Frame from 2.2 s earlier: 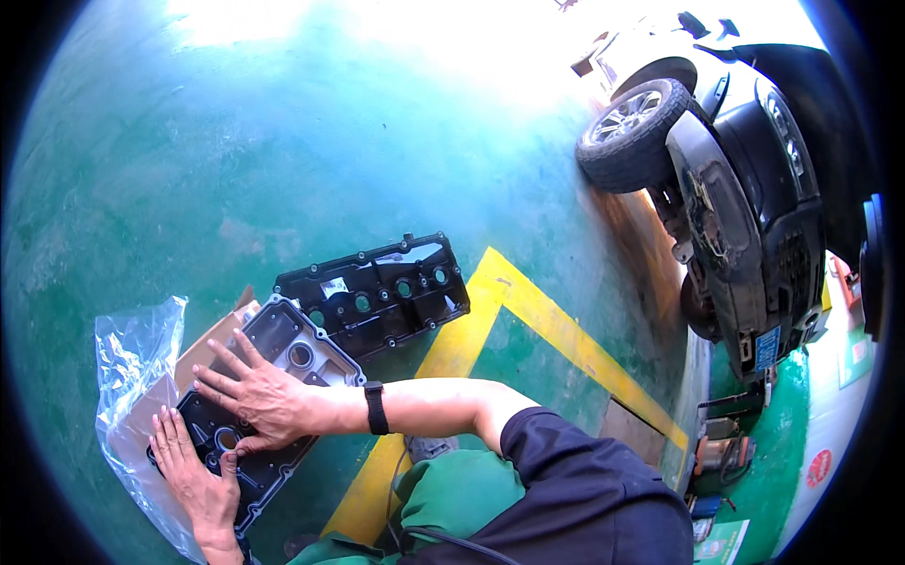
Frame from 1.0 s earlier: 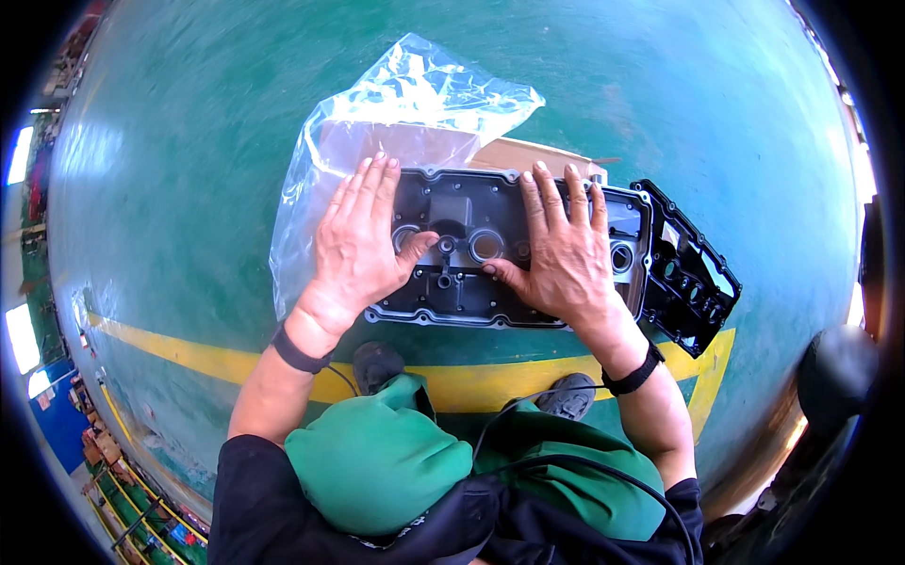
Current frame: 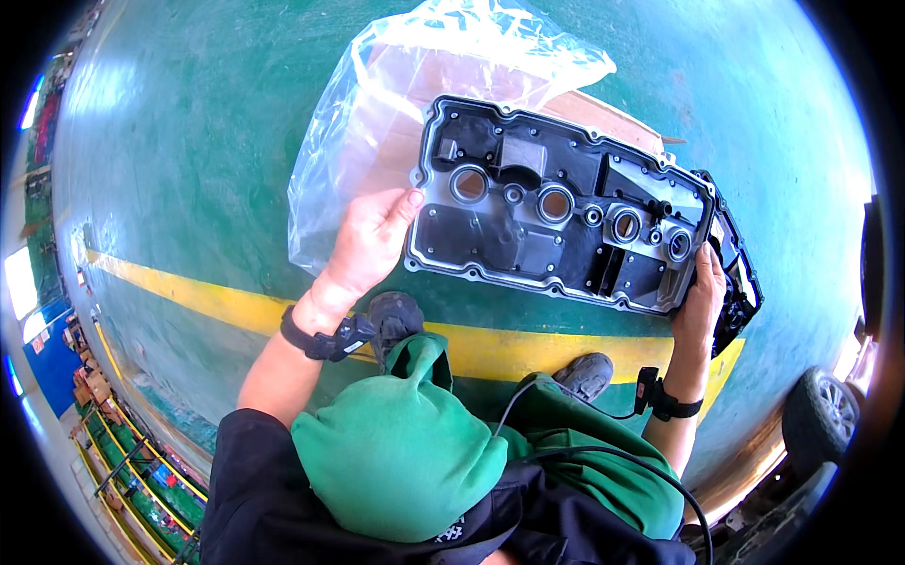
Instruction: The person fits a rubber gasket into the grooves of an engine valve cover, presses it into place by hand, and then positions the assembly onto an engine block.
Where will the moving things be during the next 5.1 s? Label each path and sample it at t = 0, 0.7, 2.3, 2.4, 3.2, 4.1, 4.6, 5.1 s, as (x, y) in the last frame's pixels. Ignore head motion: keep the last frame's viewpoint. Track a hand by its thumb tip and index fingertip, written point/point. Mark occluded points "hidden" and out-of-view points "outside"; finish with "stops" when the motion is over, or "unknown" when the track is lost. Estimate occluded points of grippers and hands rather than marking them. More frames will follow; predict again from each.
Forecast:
left hand: (416, 194)/(425, 210) (412, 206)/(432, 209) (476, 290)/(473, 192) (480, 298)/(484, 197) (457, 236)/(509, 188) (453, 247)/(514, 190) (452, 246)/(508, 188) (475, 265)/(480, 173)
right hand: (705, 244)/(689, 236) (706, 252)/(683, 239) (598, 301)/(643, 243) (572, 304)/(618, 232) (567, 260)/(583, 204) (623, 285)/(651, 224) (613, 290)/(647, 227) (665, 294)/(712, 253)

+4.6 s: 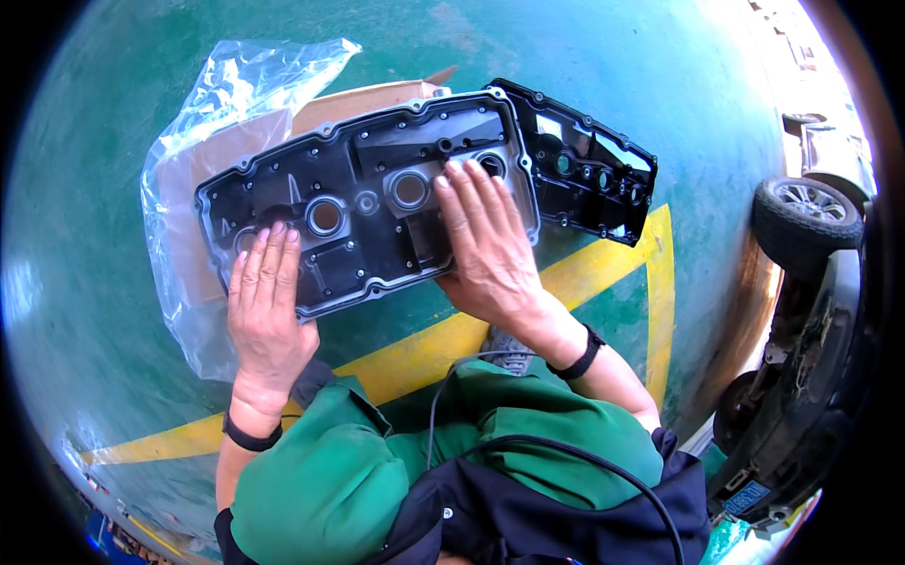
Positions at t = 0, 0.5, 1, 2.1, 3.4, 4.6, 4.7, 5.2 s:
silver and black valve cover with gasket: (362, 202) (356, 210) (366, 206) (364, 213) (319, 172) (321, 237) stops
left hand: (286, 305)/(290, 231) (304, 313)/(246, 241) (271, 203)/(207, 186) (306, 271)/(212, 199) (89, 294)/(111, 225) (173, 286)/(194, 266) stops
right hand: (460, 253)/(448, 177) (514, 226)/(547, 154) (448, 133)/(519, 89) (437, 143)/(513, 94) (615, 135)/(544, 97) (451, 169)/(434, 182) (449, 168)/(432, 180) (458, 169)/(434, 185)

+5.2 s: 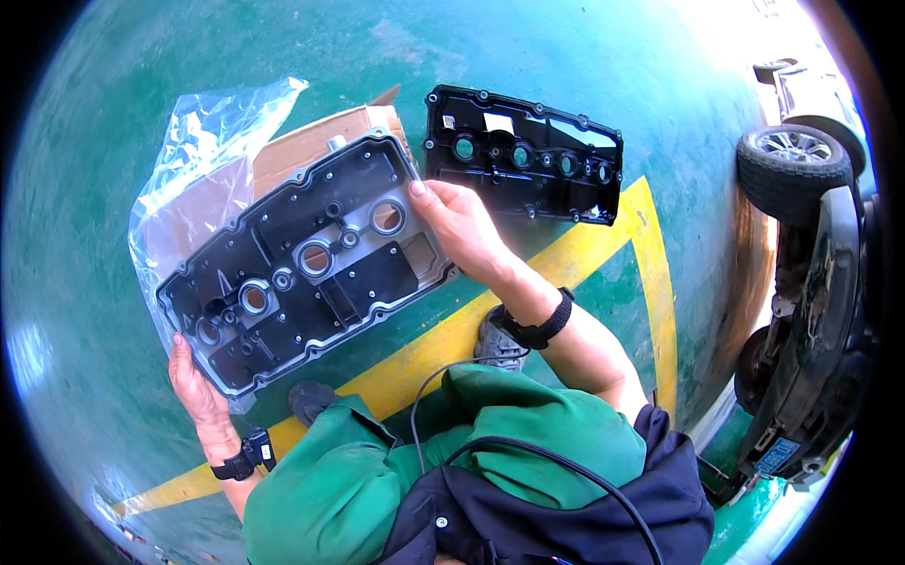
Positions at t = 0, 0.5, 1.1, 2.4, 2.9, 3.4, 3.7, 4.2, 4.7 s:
left hand: (177, 334)/(193, 315) (168, 329)/(186, 313) (177, 309)/(189, 297) (167, 288)/(190, 277) (168, 281)/(184, 270) (168, 270)/(186, 260) (163, 266)/(187, 268) (159, 319)/(185, 311) (244, 379)/(254, 380)
right hand: (409, 184)/(393, 203) (408, 179)/(389, 199) (422, 148)/(410, 168) (431, 140)/(412, 168) (430, 144)/(413, 169) (426, 142)/(411, 178) (453, 173)/(434, 195) (471, 236)/(458, 256) (451, 265)/(451, 264)

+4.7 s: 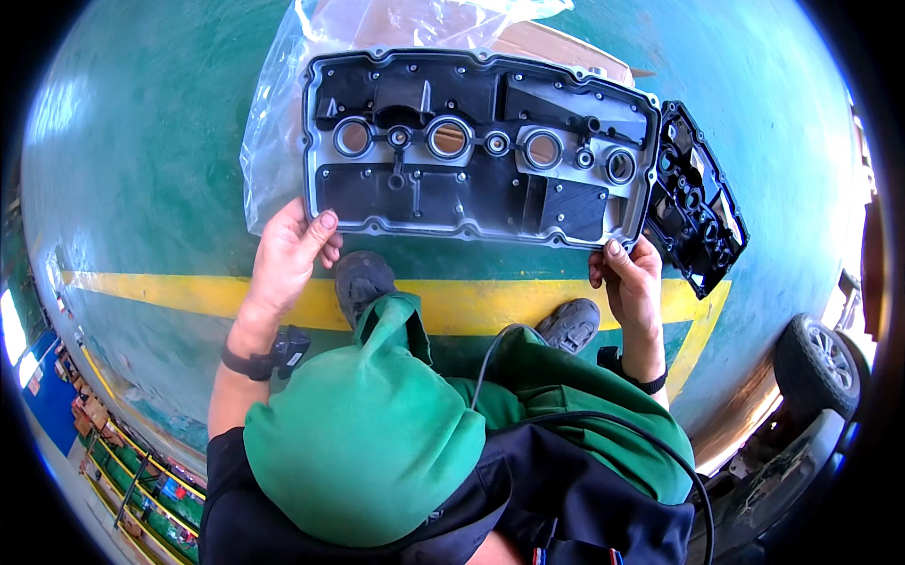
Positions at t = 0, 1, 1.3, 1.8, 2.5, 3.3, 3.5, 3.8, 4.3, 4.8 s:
left hand: (333, 212)/(337, 219) (339, 221)/(328, 240) (332, 224)/(325, 243) (327, 221)/(322, 245) (310, 208)/(313, 242) (306, 198)/(329, 220) (305, 197)/(327, 226) (313, 187)/(330, 229) (317, 133)/(325, 152) (314, 111)/(325, 122)
right hand: (610, 242)/(604, 241) (564, 228)/(545, 245) (580, 226)/(562, 240) (569, 229)/(549, 243) (630, 197)/(613, 207) (639, 156)/(622, 157) (640, 150)/(621, 150) (649, 141)/(632, 150) stops

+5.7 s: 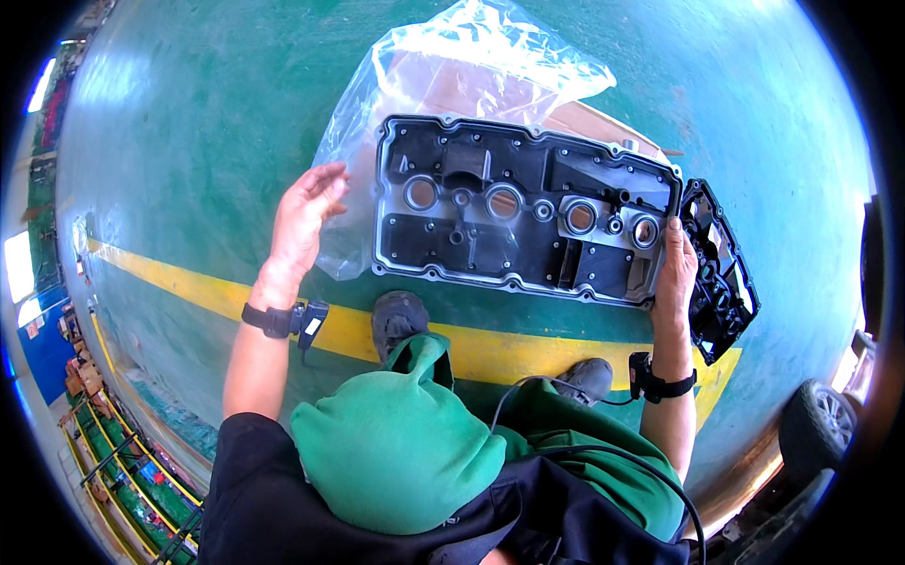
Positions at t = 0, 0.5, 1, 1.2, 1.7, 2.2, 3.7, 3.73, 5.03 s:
left hand: (339, 179)/(343, 164) (420, 184)/(389, 115) (431, 191)/(394, 110) unknown
right hand: (671, 220)/(653, 219) (670, 218)/(652, 222) (642, 219)/(683, 176) (613, 233)/(668, 177) (606, 228)/(664, 172) (608, 221)/(668, 164) (592, 233)/(622, 155) (593, 233)/(623, 156) (590, 229)/(615, 158)

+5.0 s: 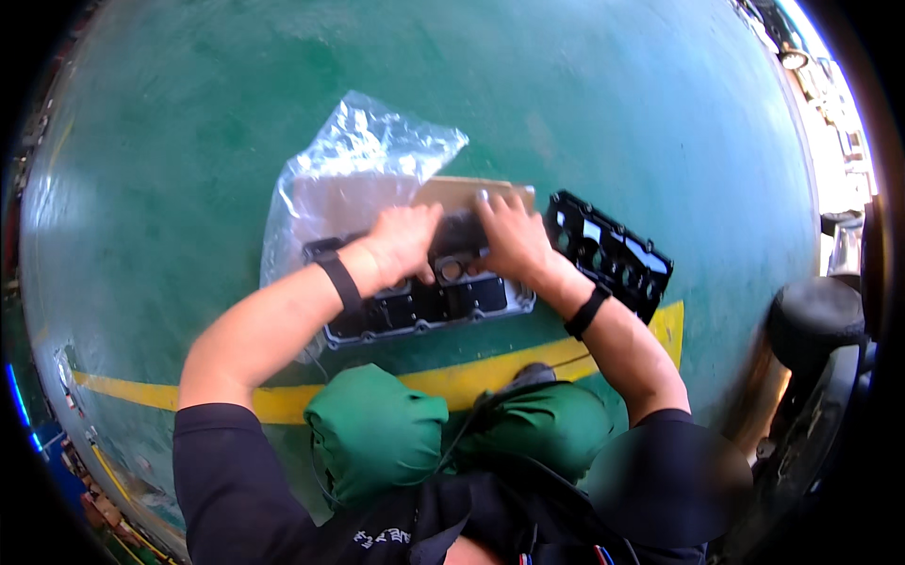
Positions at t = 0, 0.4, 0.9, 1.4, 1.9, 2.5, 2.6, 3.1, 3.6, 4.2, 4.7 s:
left hand: (424, 279)/(427, 222) (426, 277)/(428, 210) (373, 249)/(364, 218) (363, 276)/(345, 199) (380, 307)/(354, 217) (383, 307)/(345, 230) (385, 306)/(347, 230) (387, 303)/(346, 229) (414, 287)/(376, 208) (400, 284)/(373, 210) (423, 276)/(388, 207)
right hand: (478, 267)/(481, 206) (477, 267)/(482, 201) (471, 235)/(479, 198) (473, 235)/(482, 195) (476, 238)/(486, 196) (480, 265)/(482, 194) stops

